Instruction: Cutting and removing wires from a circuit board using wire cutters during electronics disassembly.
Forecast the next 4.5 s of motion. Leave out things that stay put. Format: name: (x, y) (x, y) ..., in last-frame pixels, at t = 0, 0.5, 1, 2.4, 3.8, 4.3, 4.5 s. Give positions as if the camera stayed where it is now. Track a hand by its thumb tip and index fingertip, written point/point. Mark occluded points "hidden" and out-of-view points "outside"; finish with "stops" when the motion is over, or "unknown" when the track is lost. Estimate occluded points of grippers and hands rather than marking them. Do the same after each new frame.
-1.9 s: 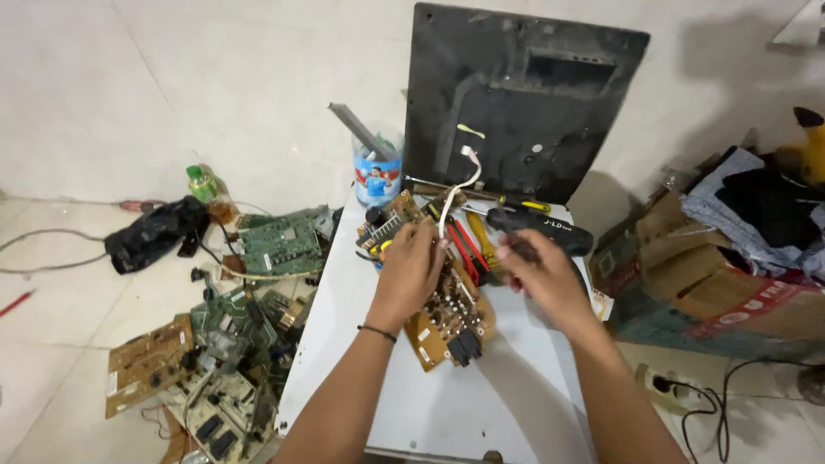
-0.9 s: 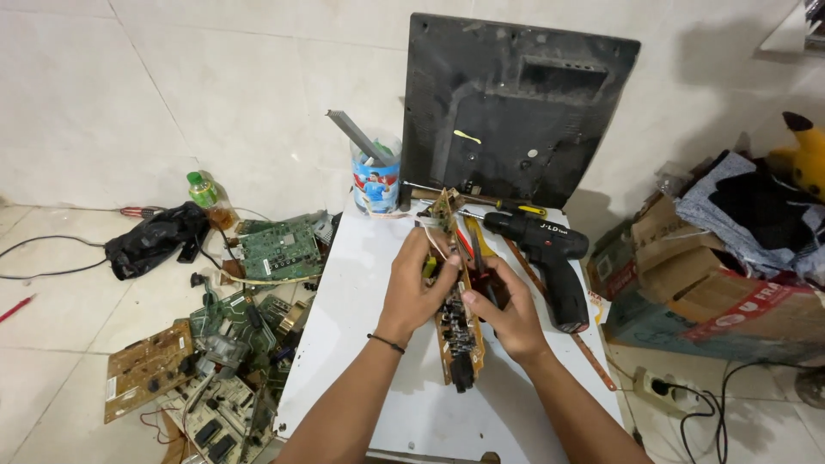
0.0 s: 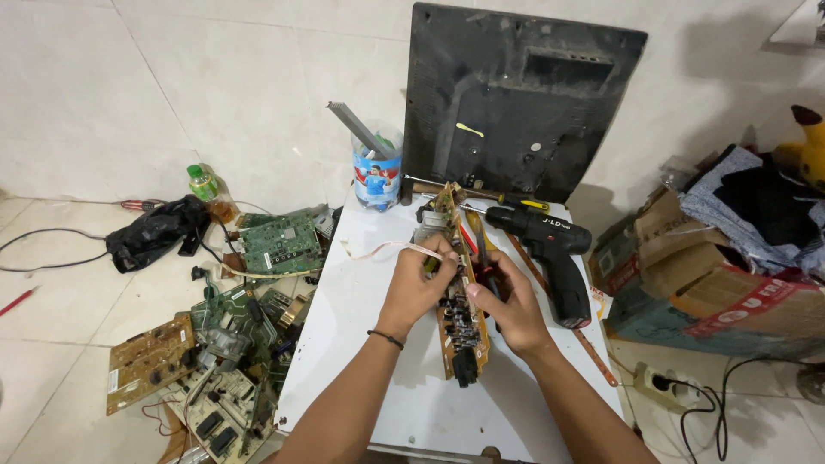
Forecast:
long brown circuit board with white cable: (455, 286) (457, 286) (456, 285) (452, 302) (434, 297) stops
wire cutters with red-and-black handles: (487, 272) (489, 271) (488, 272) (491, 297) (482, 315) stops
left hand: (453, 252)/(452, 268) (456, 256)/(454, 269) (451, 252)/(451, 256) (418, 246)/(423, 234) (394, 272)/(398, 244) stops
right hand: (468, 284)/(472, 262) (469, 285)/(472, 263) (465, 288)/(468, 265) (475, 331)/(477, 287) (474, 361)/(463, 310) (470, 365)/(460, 314) (468, 366)/(460, 311)

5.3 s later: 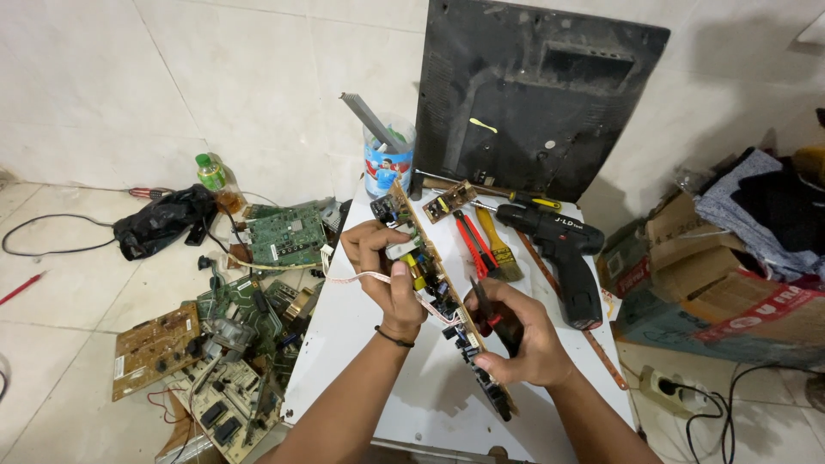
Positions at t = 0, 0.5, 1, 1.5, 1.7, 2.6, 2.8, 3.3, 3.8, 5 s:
long brown circuit board with white cable: (445, 295) (445, 294) (446, 294) (452, 288) (447, 289) (429, 310) (430, 312) (430, 312) (430, 310) (435, 305)
wire cutters with red-and-black handles: (492, 314) (492, 313) (493, 312) (499, 282) (497, 278) (490, 283) (495, 271) (492, 271) (491, 275) (488, 293)
left hand: (405, 265)/(408, 239) (404, 262)/(409, 237) (408, 262)/(409, 236) (417, 223)/(426, 223) (424, 217)/(431, 219) (447, 238)/(442, 239) (452, 232)/(455, 236) (464, 242)/(460, 251) (457, 242)/(460, 237) (475, 258)/(467, 236)
right hand: (480, 364)/(471, 308) (482, 359)/(470, 304) (485, 357)/(472, 304) (488, 306)/(486, 279) (480, 298)/(480, 278) (484, 298)/(481, 273) (489, 284)/(488, 264) (478, 289)/(487, 270) (483, 284)/(487, 269) (482, 298)/(484, 290)

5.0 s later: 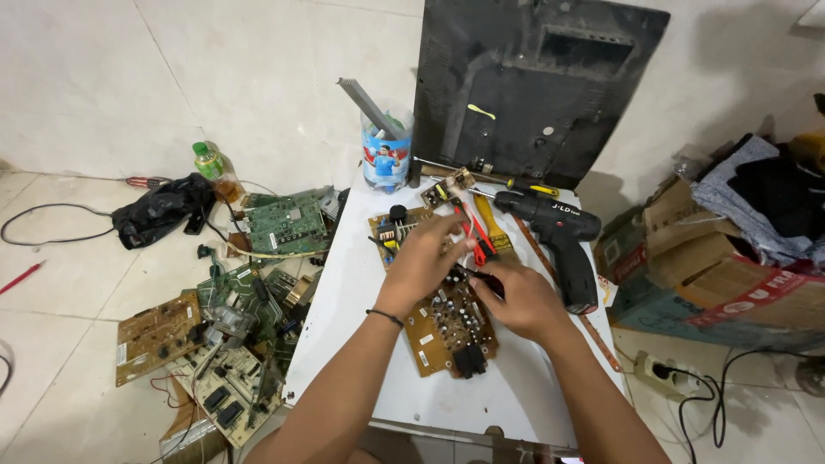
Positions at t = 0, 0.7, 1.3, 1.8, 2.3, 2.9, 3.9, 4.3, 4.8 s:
wire cutters with red-and-black handles: (485, 278) (486, 275) (490, 277) (489, 275) (487, 275) (495, 277) (496, 303) (491, 301) (480, 297)
left hand: (472, 243)/(464, 222) (486, 284)/(467, 246) (468, 300)/(470, 250) (465, 300)/(468, 256) (468, 303)/(468, 255) (475, 271)/(460, 266) (469, 265)/(459, 261) (469, 263)/(460, 264) (467, 265)/(468, 254)
right hand: (478, 283)/(481, 276) (480, 280)/(488, 274) (479, 279)/(479, 283) (480, 277)/(489, 299) (479, 277)/(480, 290) (488, 281)/(486, 273) (498, 315)/(498, 297) (492, 313)/(495, 297) (483, 311)/(489, 297)

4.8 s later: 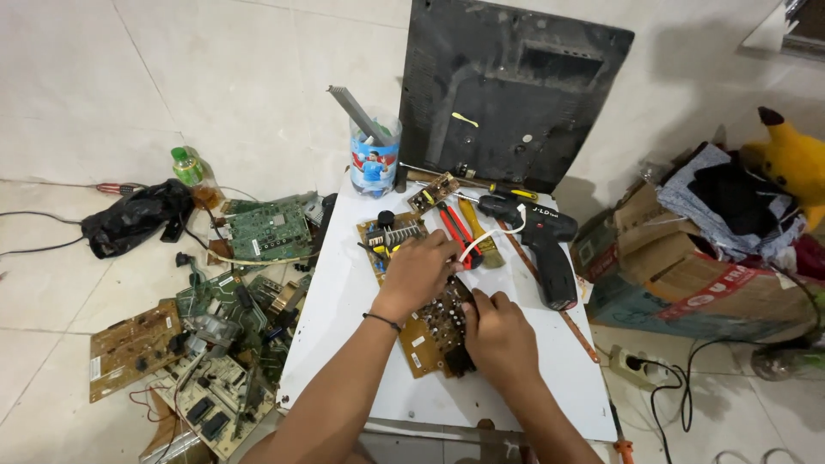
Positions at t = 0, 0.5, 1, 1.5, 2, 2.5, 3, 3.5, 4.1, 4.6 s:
wire cutters with red-and-black handles: (467, 295) (464, 297) (468, 297) (466, 293) (467, 289) (469, 293) (466, 291) (473, 276) (467, 293) (467, 288)
right hand: (469, 309)/(475, 295) (466, 305)/(471, 288) (482, 321)/(476, 289) (469, 302)/(476, 287) (469, 296)/(481, 296) (471, 302)/(474, 286) (466, 297)/(473, 287) (478, 281)/(492, 288) (474, 304)/(475, 287) (473, 297)/(478, 287)

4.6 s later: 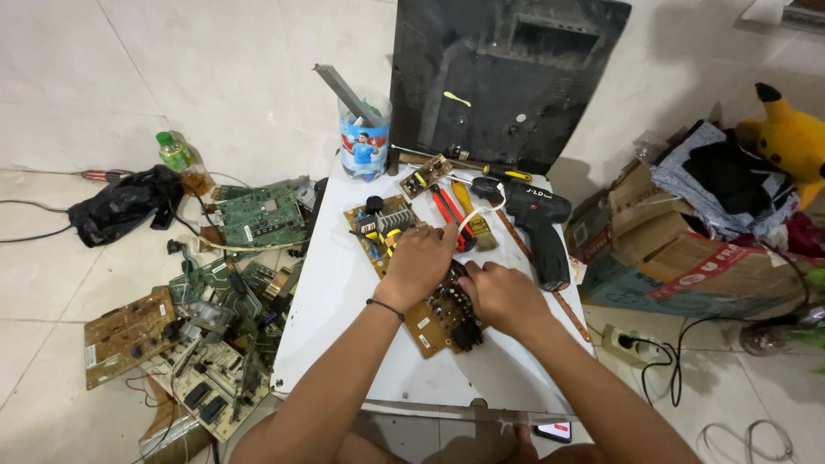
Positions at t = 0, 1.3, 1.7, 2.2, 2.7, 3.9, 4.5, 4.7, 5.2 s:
long brown circuit board with white cable: (411, 275) (411, 274) (411, 272) (415, 272) (428, 259) (429, 266) (425, 268) stops
wire cutters with red-and-black handles: (462, 272) (461, 273) (462, 267) (493, 274) (501, 240) (469, 262) stops
right hand: (468, 281)/(473, 270) (465, 283)/(468, 266) (472, 276)/(477, 266) (494, 287)/(487, 280) (498, 233)/(490, 225) (459, 251)/(463, 250) (460, 255)/(463, 254) (457, 257)/(460, 257) (445, 240)/(447, 245)

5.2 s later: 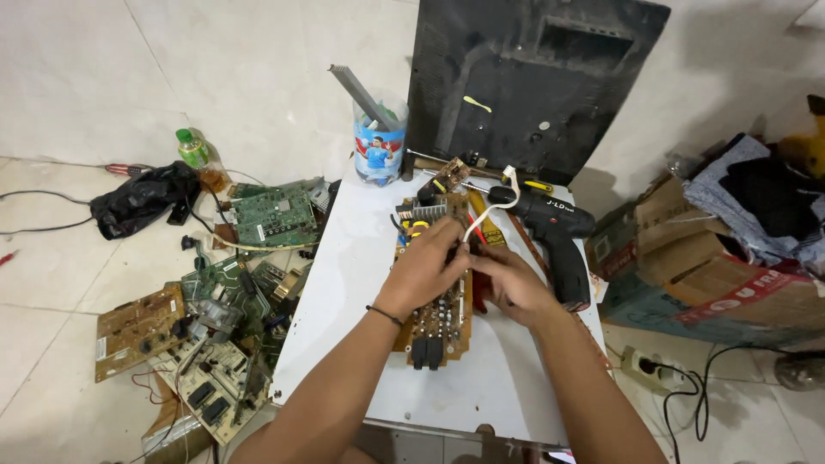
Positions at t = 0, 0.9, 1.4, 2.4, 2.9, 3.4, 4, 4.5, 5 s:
long brown circuit board with white cable: (433, 278) (442, 269) (445, 262) (443, 265) stops
wire cutters with red-and-black handles: (478, 276) (495, 256) (506, 266) (502, 266) (498, 264) (491, 257) (487, 259) stops
left hand: (466, 249)/(458, 248) (411, 203)/(399, 200) (414, 193)/(411, 177) (414, 194)/(411, 179) (414, 193)/(409, 180) stops
right hand: (458, 252)/(460, 257) (483, 261)/(490, 266) (489, 257)/(494, 253) (490, 264)/(488, 258) (477, 262)/(481, 254) (474, 260)/(476, 254) (482, 261)/(484, 257) (480, 264)/(487, 265) (477, 265)/(487, 270)

